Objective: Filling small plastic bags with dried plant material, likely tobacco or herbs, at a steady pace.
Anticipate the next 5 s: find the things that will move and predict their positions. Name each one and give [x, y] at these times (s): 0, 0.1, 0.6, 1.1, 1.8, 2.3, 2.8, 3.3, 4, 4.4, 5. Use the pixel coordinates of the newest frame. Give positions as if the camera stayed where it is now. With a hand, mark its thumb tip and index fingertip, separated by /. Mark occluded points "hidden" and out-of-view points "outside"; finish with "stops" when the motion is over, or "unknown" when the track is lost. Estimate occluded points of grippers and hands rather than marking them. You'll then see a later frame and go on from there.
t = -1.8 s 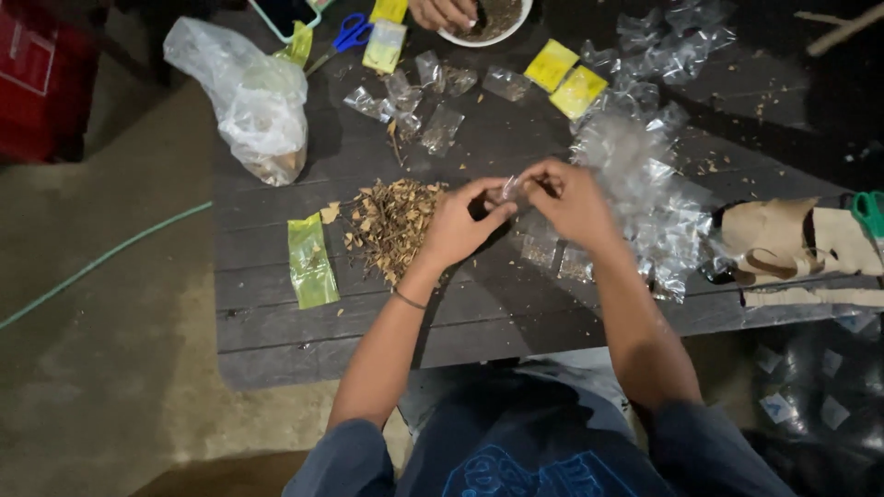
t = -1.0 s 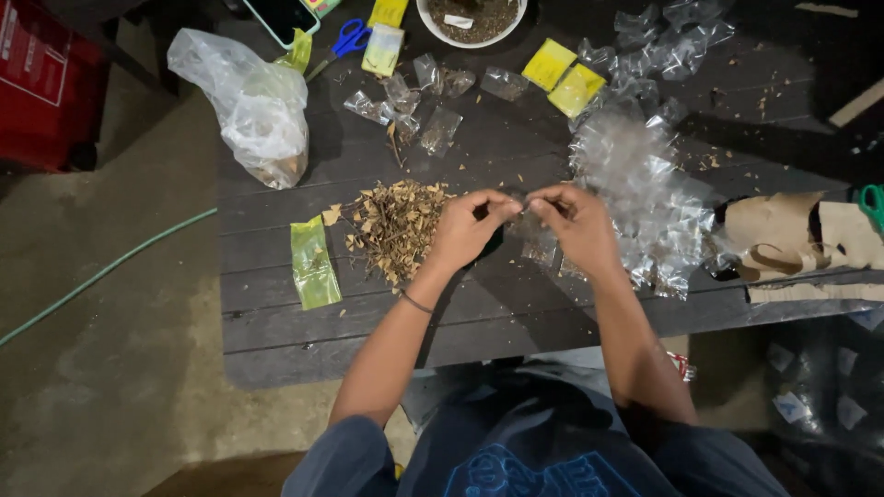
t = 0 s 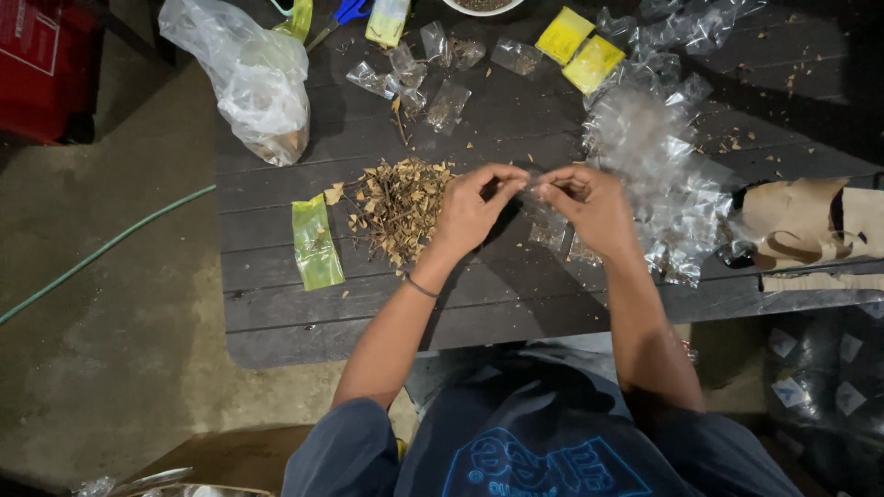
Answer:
small clear plastic bag of herbs: [533, 191] [533, 191] [535, 199] [538, 210] [539, 211] [534, 199] [530, 203] [525, 213] [540, 231] [681, 247] [746, 222]
left hand: [526, 180]/[526, 171] [529, 182]/[525, 170] [529, 189]/[529, 178] [523, 196]/[537, 189] [535, 203]/[535, 189] [523, 193]/[523, 185] [525, 198]/[525, 189] [520, 200]/[525, 194] [534, 220]/[535, 213] [509, 191]/[516, 187] [506, 187]/[514, 183]
right hand: [544, 191]/[546, 184] [545, 190]/[547, 181] [547, 188]/[547, 180] [558, 193]/[549, 189] [539, 202]/[543, 191] [555, 190]/[549, 180] [537, 194]/[536, 187] [532, 202]/[532, 196] [550, 222]/[549, 217] [704, 228]/[697, 223] [787, 207]/[776, 204]

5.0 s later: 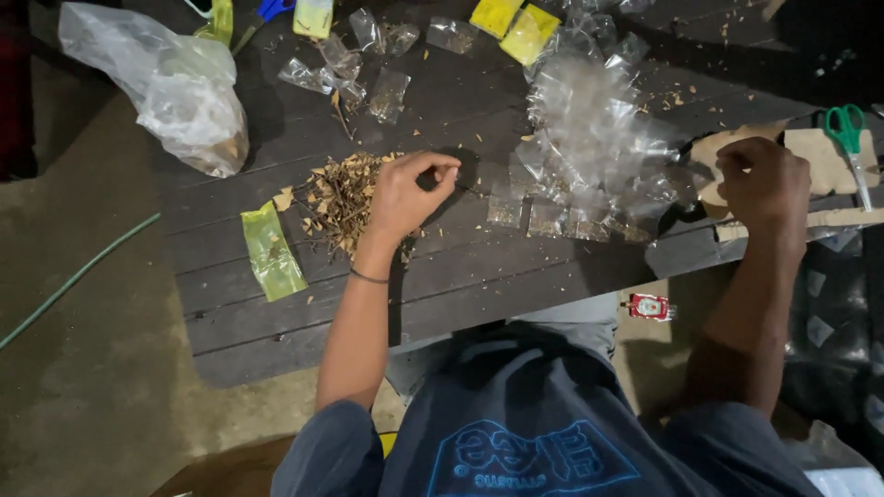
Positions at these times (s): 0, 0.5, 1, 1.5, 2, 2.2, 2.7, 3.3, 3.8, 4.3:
small clear plastic bag of herbs: [695, 177] [691, 172] [722, 133] [671, 100] stops
small clear plastic bag of herbs: [450, 36] [450, 36] [450, 36] [450, 36] [450, 36] [450, 36] [456, 39] [492, 121] [477, 170] [468, 204]
left hand: [451, 171]/[458, 166] [450, 168]/[457, 163] [450, 169]/[454, 164] [453, 171]/[456, 167] [428, 148]/[431, 137] [444, 117]/[438, 109] [444, 43]/[429, 49] [472, 127]/[468, 121] [472, 191]/[458, 153] [454, 201]/[458, 189]
right hand: [732, 157]/[722, 155] [729, 151]/[721, 149] [759, 121]/[757, 142] [704, 89]/[690, 92] [706, 96]/[688, 100] [654, 179]/[649, 173] [666, 226]/[655, 222] [584, 173]/[579, 165] [487, 171]/[486, 164] [477, 186]/[472, 184]

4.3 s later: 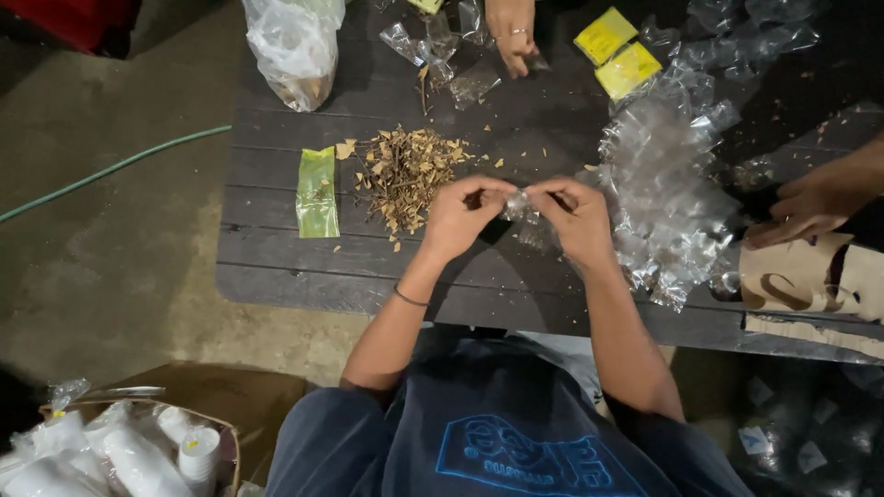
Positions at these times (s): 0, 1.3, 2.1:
left hand: [507, 199]/[514, 189] [510, 207]/[508, 199] [508, 213]/[509, 214]
right hand: [534, 192]/[530, 189] [523, 206]/[522, 197] [521, 212]/[517, 208]

